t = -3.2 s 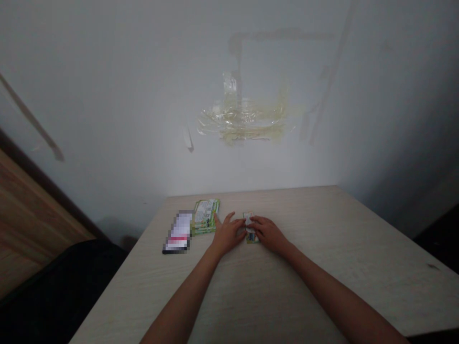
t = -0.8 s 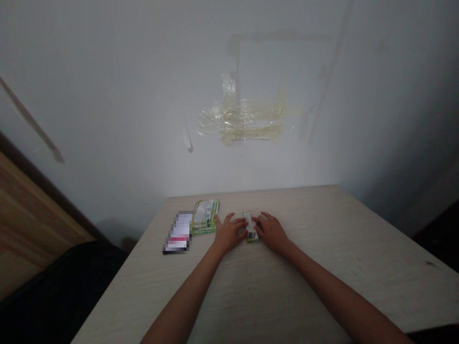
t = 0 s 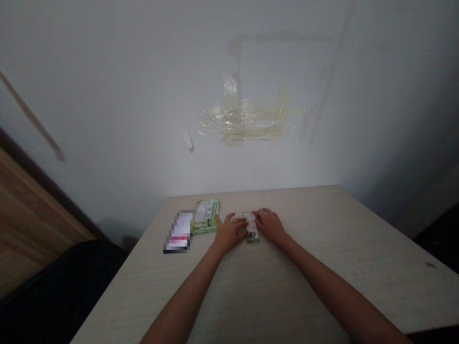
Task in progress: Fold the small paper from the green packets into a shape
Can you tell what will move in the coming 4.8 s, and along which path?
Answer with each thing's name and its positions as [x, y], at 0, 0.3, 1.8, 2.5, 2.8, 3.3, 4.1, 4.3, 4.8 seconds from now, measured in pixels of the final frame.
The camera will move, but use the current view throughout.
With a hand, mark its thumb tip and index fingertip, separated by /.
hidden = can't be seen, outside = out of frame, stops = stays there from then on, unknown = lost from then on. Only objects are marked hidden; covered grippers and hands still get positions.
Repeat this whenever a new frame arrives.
right hand: [256, 220]/[255, 214] [256, 219]/[254, 214] [259, 216]/[255, 215] [259, 215]/[255, 214] [259, 217]/[256, 216] [259, 222]/[256, 220] [264, 233]/[260, 230] [265, 235]/[260, 232] [266, 240]/[262, 238]

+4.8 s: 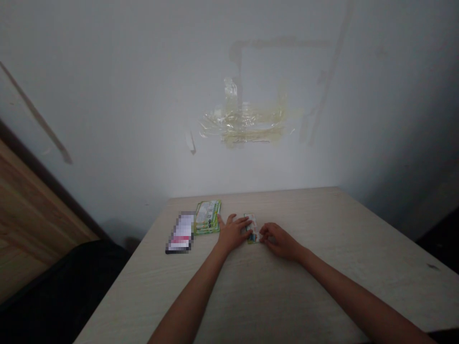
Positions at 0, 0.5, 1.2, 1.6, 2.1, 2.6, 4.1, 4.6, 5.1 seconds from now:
left hand: [251, 231]/[253, 222] [251, 231]/[253, 222] [245, 234]/[245, 224] [246, 237]/[246, 228] stops
right hand: [267, 241]/[263, 239] [267, 238]/[261, 235] [260, 234]/[252, 230] [258, 234]/[252, 230] [257, 231]/[252, 228] [257, 231]/[251, 228] [257, 231]/[252, 227] [257, 232]/[252, 227] [259, 235]/[252, 227]

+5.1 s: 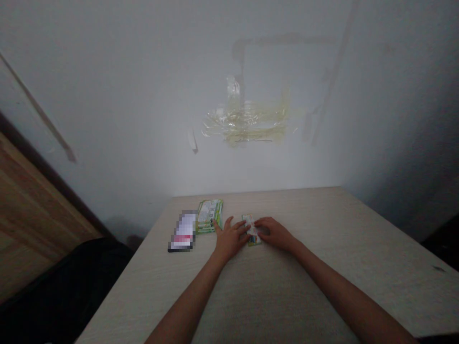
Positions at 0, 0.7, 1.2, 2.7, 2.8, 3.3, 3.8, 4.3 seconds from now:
right hand: [261, 234]/[254, 226] [263, 244]/[255, 227] [262, 239]/[256, 229] [261, 237]/[257, 230] [261, 237]/[257, 230] [261, 237]/[257, 231] [260, 236]/[258, 232] [261, 232]/[258, 230]

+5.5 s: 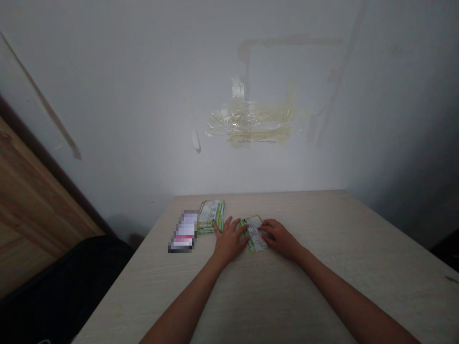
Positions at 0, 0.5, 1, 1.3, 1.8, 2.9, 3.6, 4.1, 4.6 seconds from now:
left hand: [248, 238]/[249, 227] [253, 247]/[251, 233] [252, 251]/[251, 232] [252, 248]/[251, 233] [249, 236]/[250, 231] [247, 236]/[252, 232] [250, 239]/[251, 234] stops
right hand: [264, 237]/[258, 230] [264, 240]/[258, 232] [263, 243]/[258, 232] [263, 246]/[258, 232] [265, 237]/[261, 230] [261, 237]/[256, 231] [261, 241]/[258, 239] [256, 232]/[255, 233] [262, 232]/[259, 230]

